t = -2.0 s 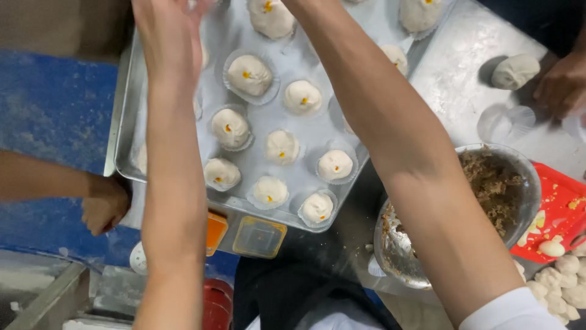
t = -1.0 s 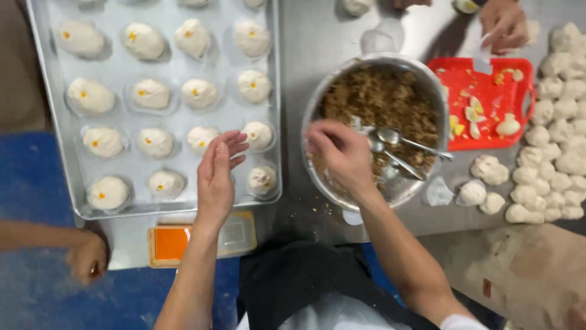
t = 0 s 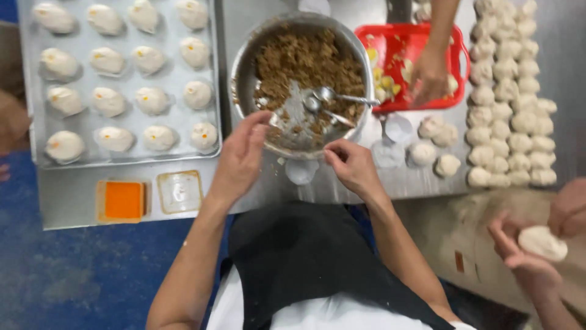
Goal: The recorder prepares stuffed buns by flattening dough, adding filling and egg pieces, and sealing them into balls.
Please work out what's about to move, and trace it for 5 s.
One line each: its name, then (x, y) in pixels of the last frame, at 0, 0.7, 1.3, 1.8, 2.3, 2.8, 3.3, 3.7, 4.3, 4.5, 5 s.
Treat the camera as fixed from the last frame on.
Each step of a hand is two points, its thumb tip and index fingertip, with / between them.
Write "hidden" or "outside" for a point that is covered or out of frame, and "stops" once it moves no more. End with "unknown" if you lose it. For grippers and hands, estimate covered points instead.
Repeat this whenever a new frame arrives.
dough ball shaped into a stuffed bun: (447, 165) (447, 165) (447, 165) (447, 165) (447, 165) (447, 165) (447, 165) (440, 150) (380, 175) (372, 178) (291, 220)
small white dough ball: (445, 135) (445, 135) (445, 135) (445, 135) (445, 135) (445, 135) (445, 135) (445, 135) (374, 159) (361, 159) (361, 159)
sealed bun in a paper liner: (422, 153) (414, 135) (378, 79) hidden hidden hidden hidden hidden hidden hidden hidden
left hand: (261, 128)/(267, 115) (262, 131)/(267, 120) (236, 151)/(240, 139) (217, 158)/(222, 148) (205, 150)/(212, 138) (281, 149)/(289, 136) (316, 193)/(321, 178) (271, 183)/(274, 169) (295, 184)/(296, 171) (292, 187)/(293, 173) (258, 145)/(289, 132)
right hand: (326, 149)/(329, 141) (409, 133)/(431, 127) (383, 80)/(381, 74) outside unknown

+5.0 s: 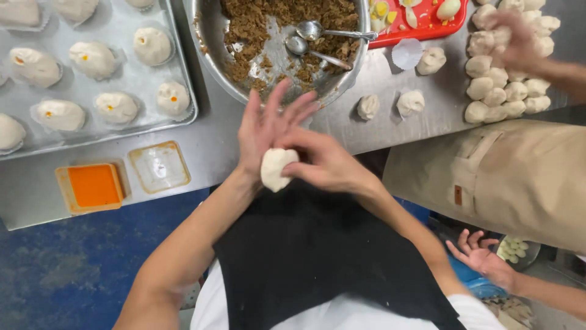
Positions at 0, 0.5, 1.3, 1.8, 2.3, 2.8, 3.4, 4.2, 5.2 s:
dough ball shaped into a stuffed bun: (277, 169) (206, 139) (262, 132) (238, 141) (213, 135) (208, 104) (230, 90) (235, 59) (236, 75)
metal spoon with plain handle: (316, 53) (316, 53) (316, 53) (309, 54) (292, 43) (270, 71) (283, 73) (290, 61) (273, 69)
left hand: (247, 94)/(284, 78) (164, 64)/(228, 4) (284, 142)/(284, 139) (245, 134)/(258, 131) (216, 124)/(228, 122) (213, 95)/(224, 92) (221, 70)/(242, 65) (255, 62)/(244, 40) (246, 68)/(245, 56)
right hand: (293, 167)/(287, 142) (239, 84)/(286, 19) (284, 125)/(287, 113) (317, 66)/(317, 58) (304, 54)/(312, 57) (288, 75)/(281, 75) (305, 94)/(295, 83) (308, 96)/(305, 68) (298, 107)/(294, 82)

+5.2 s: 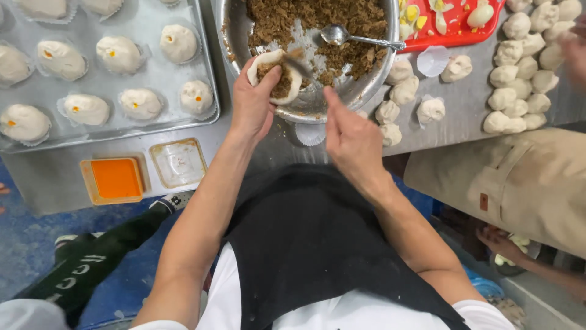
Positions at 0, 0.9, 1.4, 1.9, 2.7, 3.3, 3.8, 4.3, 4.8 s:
dough ball shaped into a stuffed bun: (276, 79) (295, 74) (295, 88) (292, 131) (258, 121) (270, 122) (276, 116) (273, 113) (282, 89)
metal spoon with plain handle: (309, 73) (349, 62) (353, 34) stops
boiled egg piece: hidden hidden hidden hidden (293, 122) (287, 116) (276, 108) (270, 107) (278, 85)
left hand: (278, 69)/(277, 57) (303, 74)/(296, 55) (285, 77)/(291, 68) (284, 122)/(293, 115) (255, 109)/(261, 103) (265, 110)/(274, 106) (280, 110)/(281, 98) (269, 108)/(274, 92) (281, 84)/(279, 66)
right hand: (330, 112)/(328, 87) (364, 90)/(364, 69) outside unknown

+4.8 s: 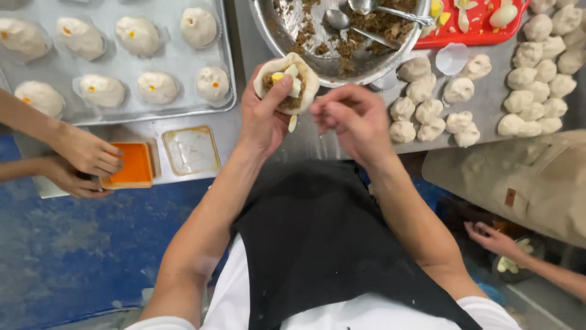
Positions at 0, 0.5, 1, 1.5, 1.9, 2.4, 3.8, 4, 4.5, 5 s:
dough ball shaped into a stuffed bun: (287, 84) (294, 80) (303, 95) (329, 99) (331, 107) (326, 119) (331, 100) (331, 97) (321, 92) (316, 105)
boiled egg piece: (283, 80) (292, 78) (303, 94) (326, 96) (328, 100) hidden hidden hidden hidden hidden
left hand: (285, 79)/(284, 61) (296, 82)/(290, 58) (310, 102)/(307, 76) (329, 105)/(334, 80) (336, 106)/(346, 92) (328, 122)/(344, 102) (316, 84)/(325, 74) (316, 79)/(315, 55) (295, 80)/(325, 69) (302, 71)/(337, 76)
right hand: (335, 98)/(329, 95) (319, 93)/(321, 85) (331, 101)/(335, 84) (351, 109)/(356, 88) (346, 115)/(353, 99) (338, 125)/(342, 114) (325, 113)/(333, 95) (324, 112)/(333, 92) (339, 99)/(341, 82) (333, 112)/(338, 93)

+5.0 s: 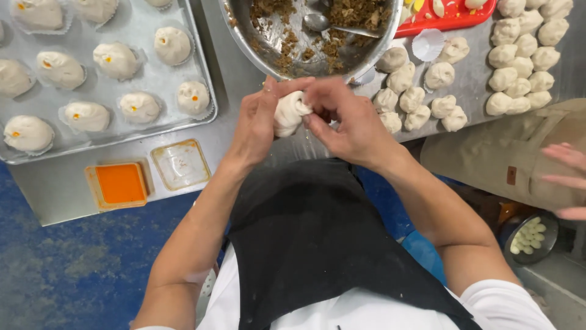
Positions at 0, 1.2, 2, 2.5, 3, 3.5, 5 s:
dough ball shaped into a stuffed bun: (290, 113) (268, 104) (261, 122) (326, 122) (296, 128) (243, 119) (209, 91)
dough ball flattened into a wrapper: hidden hidden (344, 132) (344, 132) (344, 132) (344, 132) (272, 154)
white paper bun liner: hidden hidden hidden (318, 110) (299, 134) (247, 123) (205, 90)
left hand: (269, 81)/(309, 82) (252, 83)/(278, 60) (258, 81)/(291, 99) (257, 107)/(277, 108) (271, 96)/(304, 93) (218, 104)/(247, 93) (206, 92)/(251, 54)
right hand: (308, 118)/(311, 99) (298, 108)/(297, 99) (274, 143)/(270, 102) (323, 132)/(328, 110) (306, 129)/(300, 114) (253, 127)/(255, 95) (483, 114)/(463, 94)

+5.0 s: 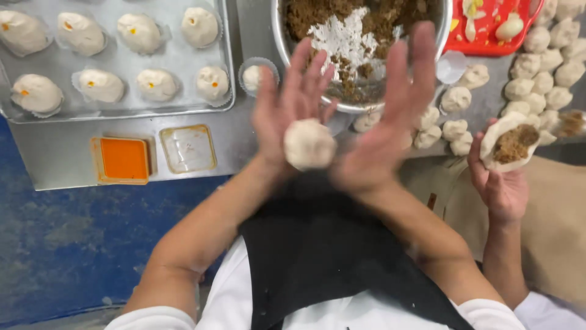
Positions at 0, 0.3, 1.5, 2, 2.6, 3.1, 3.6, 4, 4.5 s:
dough ball flattened into a wrapper: (309, 144) (296, 128) (285, 121) (289, 98) (281, 91) (304, 62) (266, 82) (286, 95) (281, 75)
metal spoon with plain handle: hidden hidden hidden (350, 20) (339, 63) (339, 73) (351, 69) (332, 87) (320, 95)
left hand: (267, 71)/(312, 41) (247, 65)/(306, 18) (286, 114)/(293, 110) (287, 98)/(290, 83) (279, 79)/(287, 71) (290, 51)/(307, 44) (265, 71)/(267, 62) (286, 87)/(288, 78) (264, 61)/(281, 55)
right hand: (518, 140)/(503, 117) (517, 152)/(504, 133) (432, 39)/(436, 34) (361, 40)/(356, 25) (356, 82)/(345, 71) (358, 104)/(350, 84) (369, 80)/(360, 72) (352, 98)/(342, 89) (339, 125)/(334, 101)

